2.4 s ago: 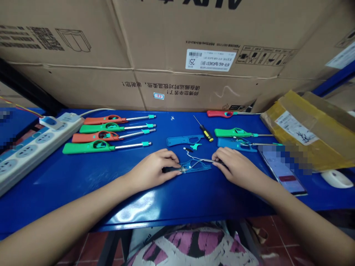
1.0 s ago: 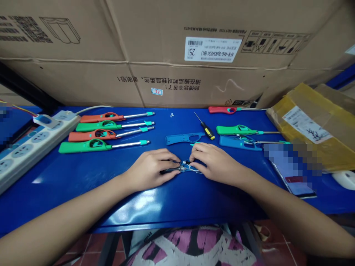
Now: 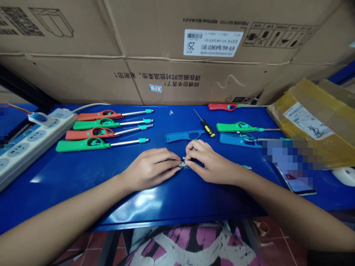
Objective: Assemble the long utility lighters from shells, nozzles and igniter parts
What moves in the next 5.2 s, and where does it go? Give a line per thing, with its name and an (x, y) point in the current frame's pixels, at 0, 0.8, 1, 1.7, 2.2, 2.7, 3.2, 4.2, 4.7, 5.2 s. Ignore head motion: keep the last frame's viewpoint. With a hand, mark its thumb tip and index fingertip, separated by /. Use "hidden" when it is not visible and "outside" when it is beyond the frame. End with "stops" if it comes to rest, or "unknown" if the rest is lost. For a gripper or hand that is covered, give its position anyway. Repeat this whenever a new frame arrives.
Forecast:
left hand: (178, 169)/(183, 166) (178, 170)/(182, 167) (177, 168)/(181, 166) (177, 167)/(181, 163) (176, 167)/(181, 163) (176, 167)/(179, 164) (177, 167)/(181, 161) (175, 167)/(180, 163) (181, 172)/(188, 156) (178, 168)/(187, 159)
right hand: (187, 162)/(187, 166) (185, 165)/(186, 166) (185, 165)/(185, 167) (185, 163)/(186, 163) (186, 161)/(185, 161) (191, 159)/(189, 157) (193, 157)/(189, 158) (191, 161)/(181, 159) (209, 138)/(207, 134) (199, 147)/(194, 144)

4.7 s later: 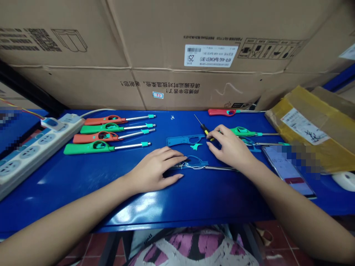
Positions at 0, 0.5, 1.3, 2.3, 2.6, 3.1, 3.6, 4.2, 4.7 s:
small teal plastic trigger: (195, 146) (196, 149) (198, 150) (189, 161) (194, 160) (190, 162) (188, 160) stops
left hand: (182, 175)/(189, 159) (179, 171)/(188, 162) (182, 171)/(187, 159) (183, 162)/(184, 160) (181, 166)/(184, 161) (183, 171)/(186, 164) stops
right hand: (209, 143)/(207, 139) (200, 151)/(194, 148) (198, 155)/(196, 150) (189, 165)/(187, 161) (195, 164)/(194, 161) (191, 166)/(188, 162) (191, 162)/(189, 158) (193, 163)/(192, 166) (191, 163)/(191, 163)

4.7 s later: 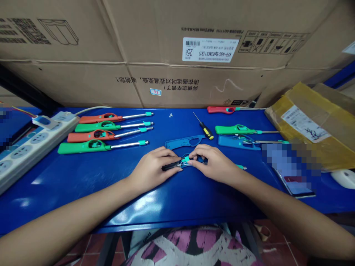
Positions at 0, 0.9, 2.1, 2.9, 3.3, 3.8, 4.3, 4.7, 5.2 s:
left hand: (182, 169)/(184, 162) (182, 169)/(183, 160) (183, 166)/(184, 161) (180, 163)/(185, 156) (180, 162)/(186, 156) (178, 158)/(184, 151) (180, 165)/(188, 157) stops
right hand: (189, 161)/(189, 161) (193, 151)/(192, 151) (189, 170)/(192, 165) (188, 167)/(191, 164) (189, 167)/(189, 162) (204, 165)/(204, 160) (205, 159)/(204, 160) stops

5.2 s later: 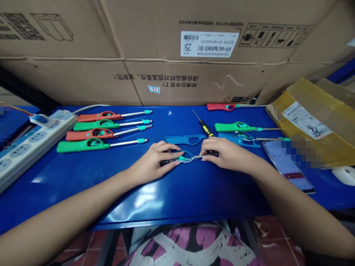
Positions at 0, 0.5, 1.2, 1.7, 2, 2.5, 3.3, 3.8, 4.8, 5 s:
right hand: (203, 158)/(203, 159) (203, 158)/(203, 159) (194, 156)/(197, 158) (190, 163)/(189, 161) (189, 160)/(190, 163) (188, 163)/(188, 161) (184, 162)/(188, 161) (188, 160)/(188, 163) (192, 158)/(187, 160) (191, 159)/(186, 159)

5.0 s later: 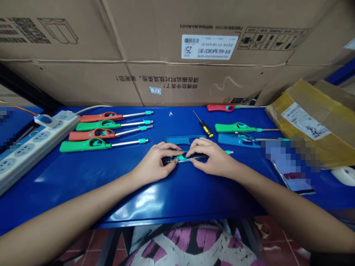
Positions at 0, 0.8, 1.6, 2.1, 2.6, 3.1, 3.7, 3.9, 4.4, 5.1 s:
left hand: (176, 160)/(187, 155) (179, 160)/(188, 155) (179, 165)/(184, 163) (178, 166)/(183, 164) (178, 165)/(183, 163) (179, 165)/(183, 163) (179, 164)/(183, 163) (179, 164)/(184, 163) (176, 160)/(183, 154) (168, 146)/(172, 137)
right hand: (192, 158)/(187, 159) (189, 162)/(189, 166) (195, 161)/(194, 165) (194, 162)/(195, 166) (193, 161)/(194, 164) (194, 161)/(194, 164) (191, 162)/(190, 164) (192, 163)/(191, 165) (197, 149)/(191, 148) (201, 144)/(201, 144)

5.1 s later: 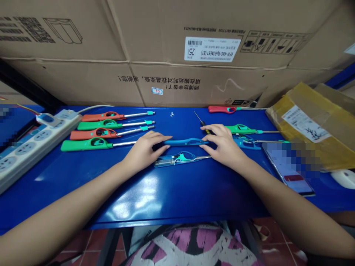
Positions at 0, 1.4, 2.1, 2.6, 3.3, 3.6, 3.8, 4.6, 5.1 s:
blue lighter shell half: (184, 142) (179, 157) (179, 157) (180, 158) (183, 156) (183, 158) (183, 156) (183, 159) (182, 150)
left hand: (170, 146)/(173, 138) (170, 166)/(173, 156) (170, 166)/(172, 158) (168, 166)/(171, 158) (178, 162)/(181, 154) (179, 164)/(181, 158) (179, 163)/(183, 158) (180, 166)/(189, 159) (176, 156)/(179, 150)
right hand: (202, 145)/(203, 145) (194, 162)/(196, 157) (194, 162)/(199, 158) (193, 162)/(199, 160) (191, 161)/(190, 154) (191, 161)/(192, 157) (191, 159)/(191, 156) (190, 164)/(185, 158) (201, 154)/(200, 154)

